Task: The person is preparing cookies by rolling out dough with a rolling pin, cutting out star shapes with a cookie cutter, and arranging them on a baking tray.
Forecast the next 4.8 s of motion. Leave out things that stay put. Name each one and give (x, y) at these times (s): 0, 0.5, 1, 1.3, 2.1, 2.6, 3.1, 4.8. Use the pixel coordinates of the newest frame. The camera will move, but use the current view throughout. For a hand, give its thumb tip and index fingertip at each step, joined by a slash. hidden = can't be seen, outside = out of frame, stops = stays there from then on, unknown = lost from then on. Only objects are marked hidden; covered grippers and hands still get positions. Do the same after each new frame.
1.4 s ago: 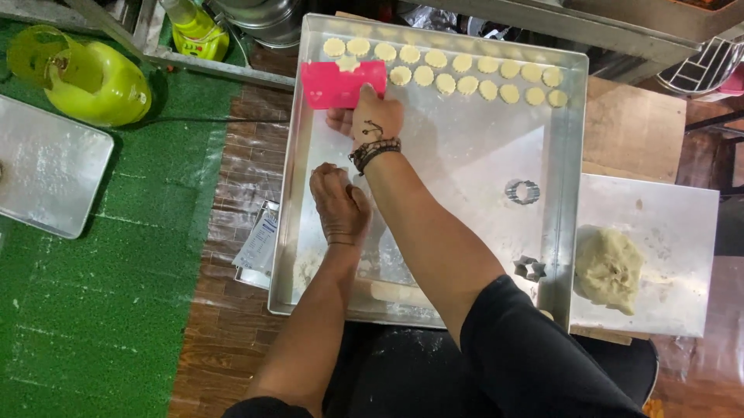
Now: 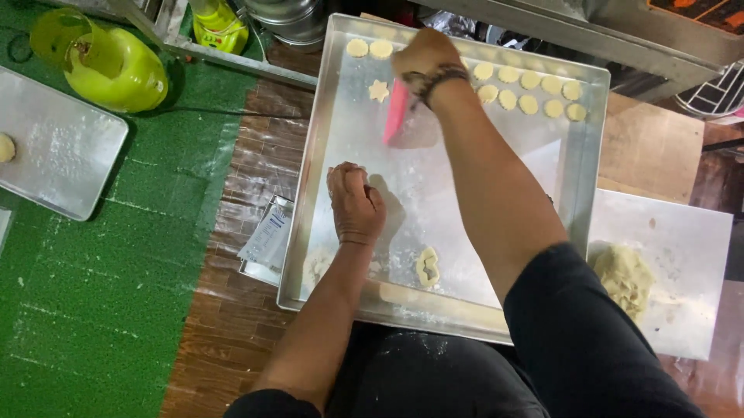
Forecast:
pink plastic dough scraper: (396, 110) (371, 143) (361, 118) (357, 111) (427, 185) (457, 212) stops
star-shaped dough cookie: (378, 91) (378, 91) (379, 83) (377, 77) (390, 81) stops
small dough scrap: (428, 267) (428, 267) (428, 267) (428, 267) (428, 267) (444, 258) (650, 277) hidden
left hand: (362, 193)/(365, 182) (360, 188)/(359, 178) (360, 186)/(360, 179) (360, 186)/(361, 180) (362, 181)/(360, 172) (357, 171)/(358, 160) (394, 186)/(395, 166) (600, 407)/(637, 362)
right hand: (402, 58)/(408, 71) (389, 134)/(399, 133) (384, 110)/(393, 111) (380, 102)/(390, 108) (447, 185)/(459, 186) (440, 252)/(433, 248) (621, 277)/(642, 260) (589, 361)/(569, 281)

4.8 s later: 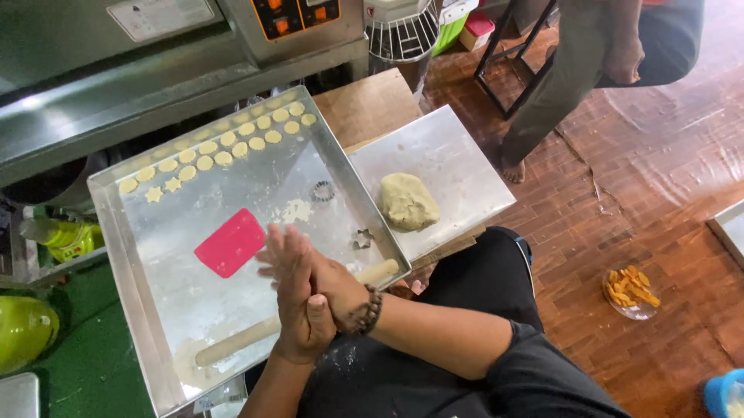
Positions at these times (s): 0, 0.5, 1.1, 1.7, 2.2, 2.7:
left hand: (316, 296)/(308, 249) (311, 298)/(280, 236) (306, 320)/(277, 235) (341, 347)/(320, 252) (324, 301)/(283, 228) (348, 325)/(321, 236)
right hand: (293, 272)/(276, 231) (300, 241)/(263, 224) (288, 280)/(270, 277) (295, 278)/(278, 251) (308, 237)/(262, 231) (316, 224)/(279, 206)

